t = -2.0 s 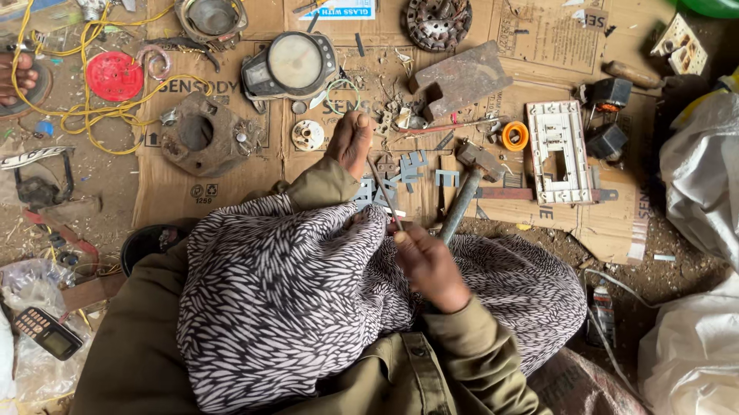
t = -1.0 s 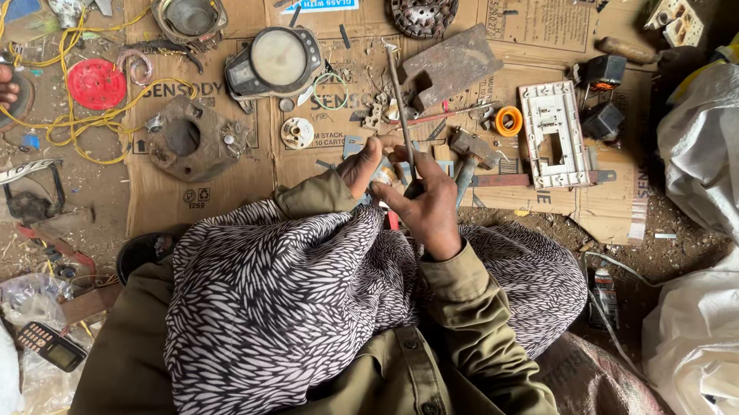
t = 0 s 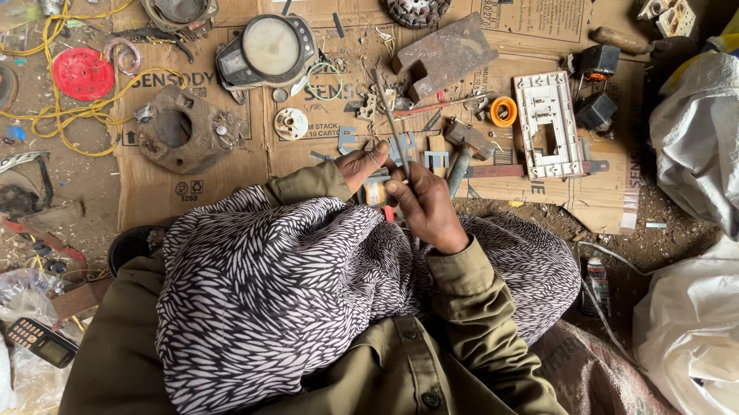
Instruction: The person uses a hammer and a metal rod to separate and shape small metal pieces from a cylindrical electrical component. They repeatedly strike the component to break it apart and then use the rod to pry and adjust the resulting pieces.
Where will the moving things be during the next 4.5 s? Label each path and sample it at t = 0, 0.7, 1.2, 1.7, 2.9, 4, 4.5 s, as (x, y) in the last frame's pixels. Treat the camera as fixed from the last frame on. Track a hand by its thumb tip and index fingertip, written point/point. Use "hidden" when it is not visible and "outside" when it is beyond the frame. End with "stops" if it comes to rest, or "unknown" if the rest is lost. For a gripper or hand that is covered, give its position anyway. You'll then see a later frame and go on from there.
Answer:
long screwdriver with blue handle: (403, 159) (420, 160) (415, 162) (420, 170) (421, 229) (398, 225) (414, 212)
small transformer with gray laminated core and orange coil: (376, 189) (384, 175) (380, 173) (383, 176) (356, 159) (351, 136) (359, 130)
left hand: (383, 153)/(392, 167) (385, 176)/(392, 168) (377, 146)/(386, 157) (377, 151)/(378, 162) (353, 141)/(372, 122) (345, 153)/(345, 133) (361, 145)/(355, 90)
right hand: (391, 182)/(394, 186) (407, 178)/(405, 185) (372, 196)/(401, 153) (382, 201)/(410, 171) (421, 237)/(426, 220) (398, 231)/(398, 224) (410, 220)/(397, 215)

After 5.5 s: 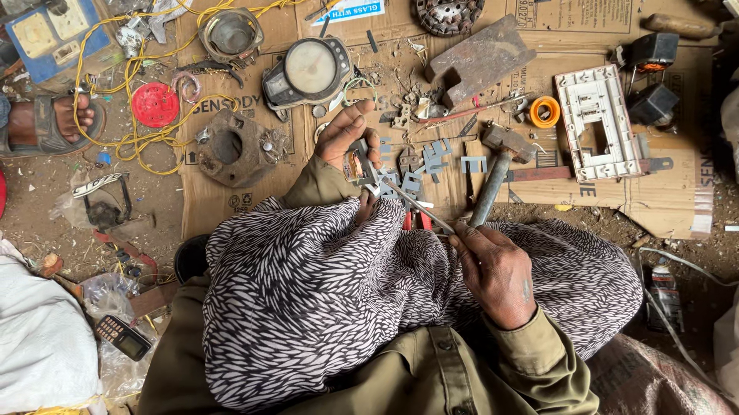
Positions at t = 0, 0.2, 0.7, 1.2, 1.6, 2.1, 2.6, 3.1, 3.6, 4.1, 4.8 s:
long screwdriver with blue handle: (453, 232) (454, 232) (456, 233) (412, 231) (472, 225) (450, 244) (440, 223) (406, 235) (392, 240) (403, 232) (416, 173)
small transformer with gray laminated core and orange coil: (361, 165) (362, 165) (374, 181) (390, 196) (379, 188) (384, 174) (363, 157) (372, 152) (375, 150) (379, 166) (384, 185)
left hand: (357, 123)/(371, 104) (359, 124)/(373, 106) (376, 138)/(392, 125) (395, 150)/(424, 159) (371, 141)/(402, 150) (365, 167)/(381, 124) (335, 126)/(377, 117) (357, 156)/(386, 130) (368, 163)/(380, 113) (398, 148)/(390, 111) (370, 128)/(403, 120)
right hand: (453, 241)/(456, 224) (453, 241)/(455, 224) (457, 243)/(457, 224) (425, 243)/(422, 231) (476, 234)/(478, 214) (453, 237)/(452, 216) (435, 235)/(435, 220) (408, 243)/(392, 240) (392, 243)/(378, 249) (400, 229)/(395, 231) (404, 179)/(408, 166)

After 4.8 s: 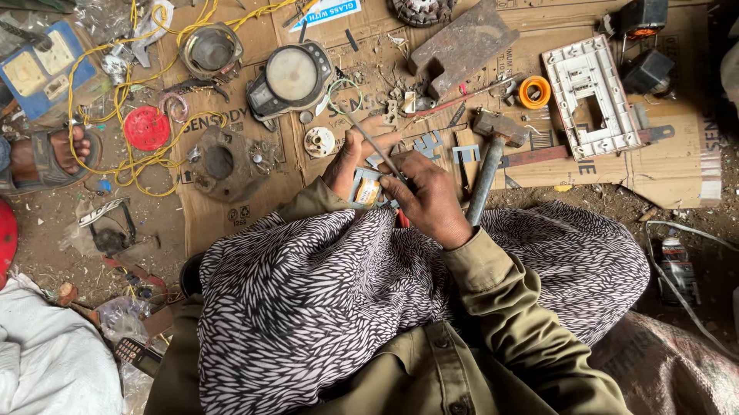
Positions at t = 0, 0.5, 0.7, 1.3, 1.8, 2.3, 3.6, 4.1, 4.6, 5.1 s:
long screwdriver with blue handle: (396, 172) (407, 179) (425, 169) (421, 230) (415, 230) (397, 210) (434, 221) (412, 230) (416, 220) (418, 195)
small transformer with gray laminated core and orange coil: (367, 188) (373, 191) (374, 177) (356, 152) (352, 148) (367, 154) (361, 151) (346, 149) (354, 138) (382, 165)
left hand: (344, 133)/(381, 119) (357, 132)/(397, 145) (363, 152)/(384, 143) (350, 138)/(355, 127) (362, 149)/(362, 135) (363, 150)/(357, 128) (336, 135)/(367, 139) (323, 137)/(352, 138) (340, 140)/(366, 132) (390, 183)/(381, 138)
right hand: (385, 180)/(387, 166) (394, 179)/(402, 174) (415, 176)/(417, 170) (417, 232)/(415, 220) (413, 235)/(401, 232) (391, 214)/(380, 215) (435, 226)/(425, 212) (409, 237)/(401, 220) (414, 227)/(410, 210) (422, 197)/(409, 187)

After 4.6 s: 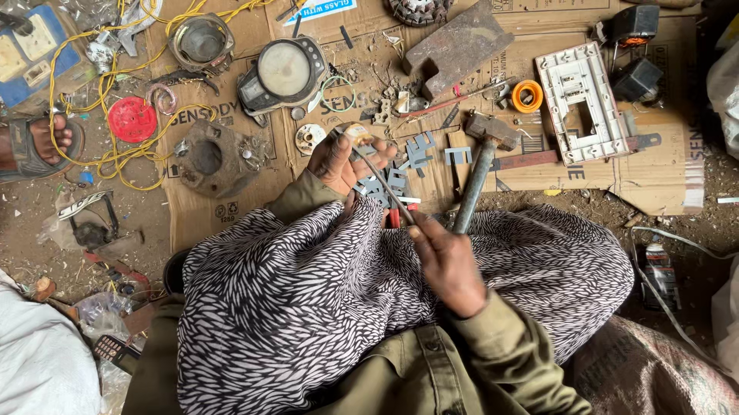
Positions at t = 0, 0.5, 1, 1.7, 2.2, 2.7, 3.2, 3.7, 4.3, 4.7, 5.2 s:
long screwdriver with blue handle: (413, 224) (417, 199) (468, 227) (448, 198) (443, 222) (446, 213) (456, 202) (459, 201) (461, 205) (455, 203) (430, 198)
small transformer with gray laminated core and orange coil: (354, 139) (382, 168) (363, 149) (349, 138) (347, 160) (354, 181) (359, 187) (360, 192) (363, 196) (366, 202) (359, 174)
left hand: (340, 140)/(366, 133) (389, 186)/(382, 140) (375, 187)/(362, 124) (348, 175)/(358, 126) (336, 133)/(358, 148) (354, 153)/(373, 168) (363, 161)/(384, 168) (369, 166)/(385, 179) (378, 177)/(389, 188) (386, 191)/(389, 200) (360, 138)/(377, 152)
right hand: (411, 231)/(408, 213) (421, 201)/(408, 191) (471, 235)/(470, 213) (443, 221)/(443, 194) (440, 225)/(443, 210) (446, 218)/(446, 200) (462, 210)/(454, 191) (466, 211)/(457, 191) (466, 215)/(456, 196) (466, 207)/(448, 193) (426, 201)/(430, 205)

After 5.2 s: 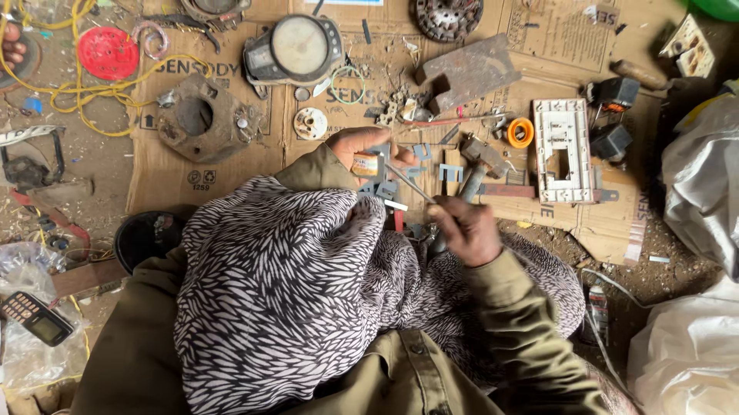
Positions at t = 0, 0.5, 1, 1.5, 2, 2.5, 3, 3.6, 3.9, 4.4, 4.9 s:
long screwdriver with blue handle: (436, 205) (426, 152) (413, 155) (428, 157) (438, 155) (452, 154) (438, 154) (446, 152) (450, 155) (457, 149) (429, 233)
small transformer with gray laminated core and orange coil: (369, 165) (381, 158) (381, 162) (383, 162) (387, 165) (403, 181) (395, 162) (389, 158) (390, 165) (379, 166) (369, 143)
left hand: (381, 129)/(393, 147) (381, 129)/(395, 136) (374, 120)/(394, 142) (386, 140)/(397, 140) (388, 152)/(400, 145) (390, 169)/(403, 157) (390, 168)/(400, 145) (400, 175)/(404, 145) (399, 179)/(402, 144) (388, 156)/(384, 146) (369, 130)/(362, 121)
right hand: (433, 208)/(434, 212) (402, 171)/(405, 162) (397, 173)/(394, 173) (392, 176)/(400, 163) (407, 171)/(407, 167) (420, 171)/(427, 171) (412, 172)/(420, 163) (406, 176)/(430, 172) (409, 174)/(434, 171) (434, 171)/(444, 172) (428, 238)/(426, 237)

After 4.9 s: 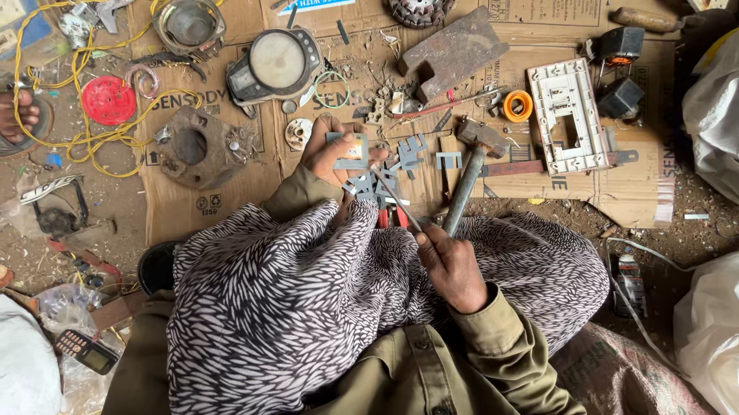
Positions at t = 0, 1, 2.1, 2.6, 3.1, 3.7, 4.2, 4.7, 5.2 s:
long screwdriver with blue handle: (420, 231) (402, 228) (413, 229) (424, 215) (422, 214) (420, 208) (388, 217) (400, 222) (367, 196)
small transformer with gray laminated core and orange coil: (349, 151) (345, 149) (351, 165) (355, 172) (350, 163) (347, 166) (342, 166) (348, 170) (360, 158)
left hand: (346, 139)/(339, 131) (335, 134)/(340, 129) (334, 144)/(372, 142) (334, 156)/(377, 145) (340, 145)/(369, 140) (336, 130)/(359, 161) (323, 119)/(346, 150) (319, 128)/(365, 151) (353, 138)/(358, 123)
right hand: (419, 236)/(418, 235) (402, 233)/(394, 229) (415, 234)/(414, 231) (428, 219)/(424, 223) (428, 217)/(435, 224) (422, 212)/(420, 208) (385, 224)/(380, 233) (398, 228)/(393, 236) (367, 195)/(361, 206)

